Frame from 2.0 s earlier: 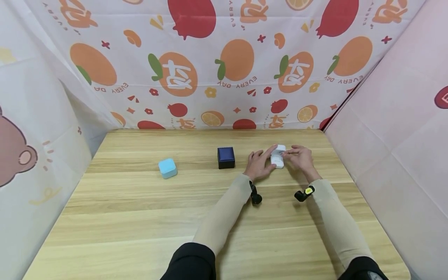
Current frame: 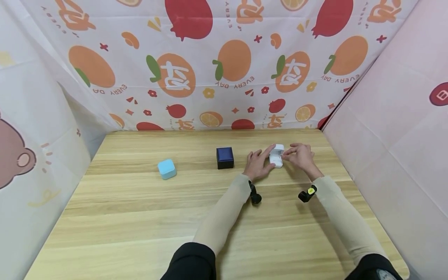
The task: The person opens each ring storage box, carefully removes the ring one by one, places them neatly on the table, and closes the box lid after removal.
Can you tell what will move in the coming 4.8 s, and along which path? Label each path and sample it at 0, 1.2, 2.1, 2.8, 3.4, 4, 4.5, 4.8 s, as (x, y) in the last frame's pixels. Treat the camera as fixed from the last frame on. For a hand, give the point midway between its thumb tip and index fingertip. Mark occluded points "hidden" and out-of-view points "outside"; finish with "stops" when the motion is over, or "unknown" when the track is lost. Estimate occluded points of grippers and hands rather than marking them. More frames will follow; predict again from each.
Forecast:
thin silver ring: (281, 156) (280, 162) (280, 166) hidden hidden hidden hidden hidden
right hand: (272, 156) (271, 161) (269, 167) stops

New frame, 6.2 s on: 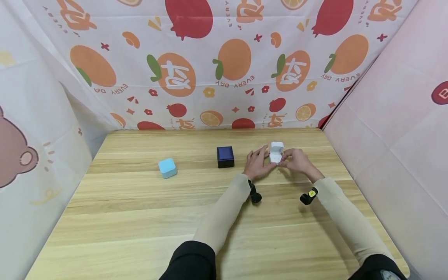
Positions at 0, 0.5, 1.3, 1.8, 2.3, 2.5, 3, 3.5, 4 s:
left hand: (260, 154) (261, 155) (256, 158) (252, 151) (241, 141) (235, 138) (224, 134) (218, 136) (211, 139)
right hand: (270, 164) (270, 164) (269, 149) (265, 141) (262, 136) (259, 133) (250, 129) (242, 131) (234, 134)

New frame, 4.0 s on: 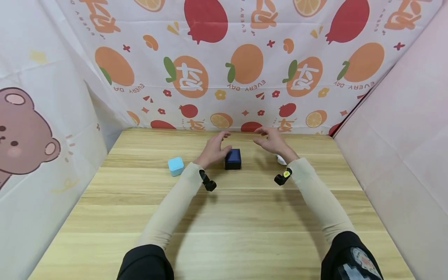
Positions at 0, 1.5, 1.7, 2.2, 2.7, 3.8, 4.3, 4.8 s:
left hand: (220, 140) (213, 150) (212, 151) (212, 152) (215, 154) (217, 158) stops
right hand: (243, 136) (229, 148) (229, 150) (228, 155) (227, 157) (225, 158) stops

